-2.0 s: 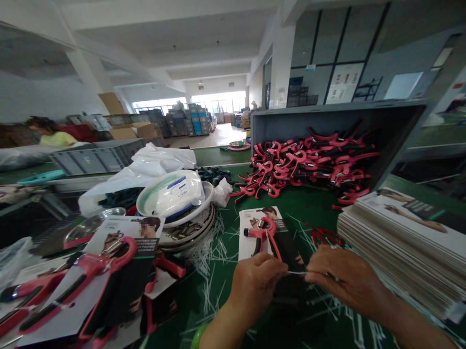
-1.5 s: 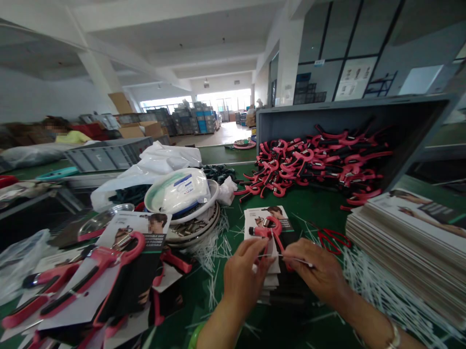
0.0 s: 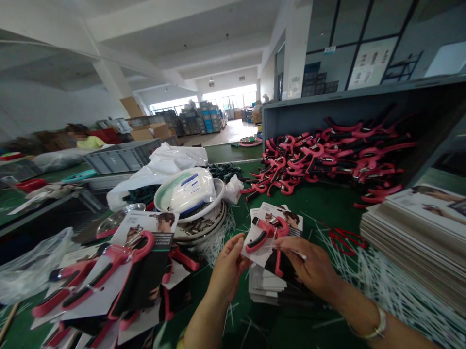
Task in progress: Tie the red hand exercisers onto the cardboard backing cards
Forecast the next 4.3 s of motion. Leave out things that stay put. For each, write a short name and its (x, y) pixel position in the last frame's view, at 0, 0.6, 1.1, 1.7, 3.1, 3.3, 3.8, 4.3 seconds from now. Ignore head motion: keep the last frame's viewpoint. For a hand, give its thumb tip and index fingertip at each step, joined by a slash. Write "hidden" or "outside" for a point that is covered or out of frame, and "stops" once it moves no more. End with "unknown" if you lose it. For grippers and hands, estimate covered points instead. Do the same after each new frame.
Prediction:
red hand exerciser on backing card: (272, 236) (284, 236) (288, 238) (296, 235) (271, 229) (275, 226) stops
white zip tie: (291, 251) (294, 258) (295, 266) (297, 260) (266, 246) (269, 243) stops
left hand: (245, 240)/(245, 237) (273, 263)/(274, 260) (265, 262)/(274, 257) (276, 236)/(280, 243) (256, 242)/(260, 250) (264, 243)/(269, 249) (269, 239)/(275, 249) (268, 244)/(268, 254)
right hand: (287, 250)/(277, 248) (289, 257)/(281, 258) (295, 263)/(286, 266) (302, 257)/(290, 260) (279, 265)/(279, 239) (289, 259)/(290, 234) (294, 258)/(294, 238) (293, 265)/(291, 245)

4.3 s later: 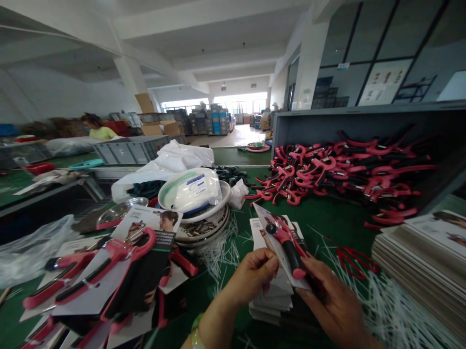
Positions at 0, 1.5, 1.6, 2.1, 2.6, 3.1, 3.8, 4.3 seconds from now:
red hand exerciser on backing card: (287, 241) (278, 252) (278, 251) (273, 248) stops
white zip tie: (281, 257) (277, 269) (277, 267) (272, 256) (273, 257) (272, 261) (276, 265) (274, 266)
left hand: (277, 258)/(275, 268) (266, 264)/(268, 268) (265, 262)/(267, 266) (263, 263)/(268, 262) (265, 261)/(271, 263) (265, 262)/(270, 262) (274, 269)/(276, 266) (269, 275)/(269, 258)
right hand: (302, 284)/(301, 262) (294, 276)/(286, 275) (292, 270)/(286, 270) (278, 261)/(275, 254) (280, 262)/(275, 263) (276, 263)/(273, 269) (283, 263)/(282, 269) (278, 267)/(271, 259)

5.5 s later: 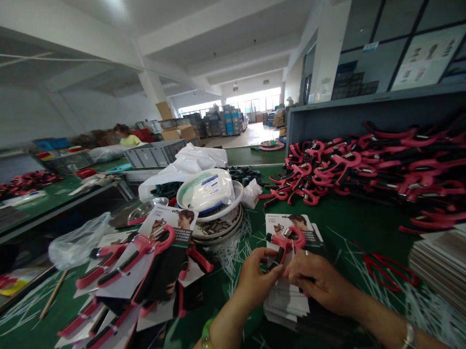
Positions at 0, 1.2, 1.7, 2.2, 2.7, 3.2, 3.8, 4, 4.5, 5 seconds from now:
red-handled scissors: (387, 270) (375, 268) (376, 264) (326, 255) (339, 265) (322, 261) (318, 255) (317, 257) (325, 273) (319, 268)
left hand: (279, 267)/(277, 255) (292, 275)/(295, 267) (295, 261)/(297, 264) (294, 264)/(297, 266) (292, 258)/(293, 267) (295, 257)/(296, 266) (297, 259)/(298, 269) (291, 254)/(292, 265) (282, 269)/(278, 264) (283, 271)/(282, 265)
right hand: (294, 275)/(294, 288) (390, 266)/(379, 259) (386, 262)/(378, 255) (328, 254)/(322, 249) (336, 275)/(326, 249) (341, 265)/(321, 254) (332, 258)/(310, 245) (328, 259)/(311, 250) (336, 300)/(323, 276) (330, 291)/(312, 272)

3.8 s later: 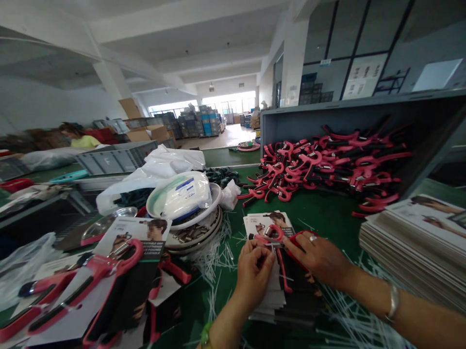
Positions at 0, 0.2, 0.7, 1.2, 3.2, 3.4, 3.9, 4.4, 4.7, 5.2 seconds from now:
red hand exerciser on backing card: (272, 242) (272, 243) (272, 246) (270, 245) (81, 257) stops
red-handled scissors: (290, 246) (289, 249) (296, 263) (291, 259) (340, 252) stops
printed cardboard backing card: hidden hidden hidden hidden (276, 251) (276, 251) (259, 241) (268, 254) (269, 260) (272, 266)
white zip tie: hidden hidden hidden hidden hidden hidden hidden (403, 294) (425, 317) outside
left hand: (271, 254)/(272, 263) (266, 250)/(267, 260) (259, 266)/(255, 261) (259, 268)/(259, 262) (57, 265)/(53, 268) (223, 288)/(220, 258) (251, 257)/(247, 252) (251, 276)/(249, 253) (252, 280)/(246, 252) (257, 293)/(250, 271)
right hand: (301, 247)/(282, 239) (298, 249)/(284, 243) (304, 286)/(293, 266) (299, 279)/(285, 263) (335, 238)/(325, 236) (336, 247)/(333, 249) (376, 290)/(379, 300) (405, 275)/(407, 284) (436, 298)/(443, 305) (408, 336)/(411, 330)

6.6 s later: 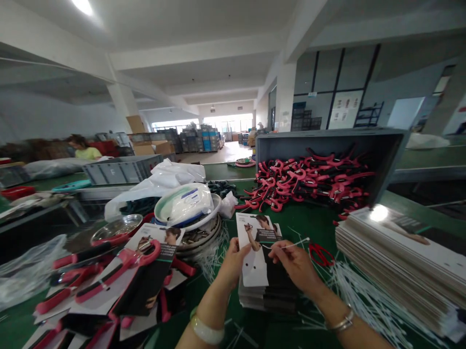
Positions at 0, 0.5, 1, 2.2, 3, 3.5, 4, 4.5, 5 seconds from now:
printed cardboard backing card: (261, 247) (259, 243) (265, 250) (270, 255) (238, 245) (250, 250) (270, 250) (269, 249) (263, 251)
white zip tie: (285, 246) (283, 239) (279, 254) hidden (241, 239) (242, 238) (264, 241) (267, 241) hidden
left hand: (253, 242)/(245, 242) (252, 239)/(244, 237) (264, 253)/(255, 239) (253, 255)/(258, 242) (240, 249)/(242, 241) (245, 250)/(249, 246) (255, 250)/(257, 242) (261, 252)/(258, 240) (255, 249)/(246, 236)
right hand: (275, 247)/(272, 254) (270, 243)/(268, 250) (268, 251)/(263, 248) unknown

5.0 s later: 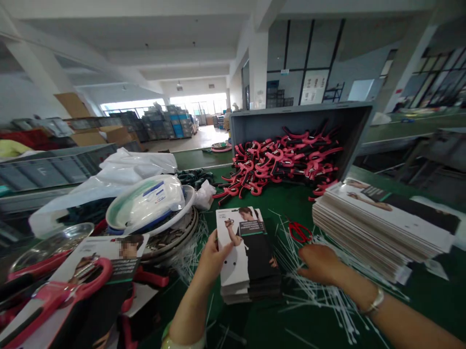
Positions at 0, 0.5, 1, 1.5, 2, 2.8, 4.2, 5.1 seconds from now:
white zip tie: hidden (304, 230) (296, 224) (262, 234) (254, 252) (248, 258) (259, 263) (256, 245)
left hand: (235, 242)/(225, 227) (231, 250)/(221, 237) (235, 253)/(227, 239) (234, 249)/(241, 256) (235, 267)/(237, 272) (231, 259)/(227, 260) (229, 252)/(229, 251) (230, 240)/(223, 252)
right hand: (303, 265)/(304, 264) (305, 239)/(305, 245) (309, 204)/(310, 206) (274, 213)/(277, 214) (268, 246)/(256, 242) (249, 257)/(247, 264) (249, 261)/(241, 260) (254, 244)/(253, 244)

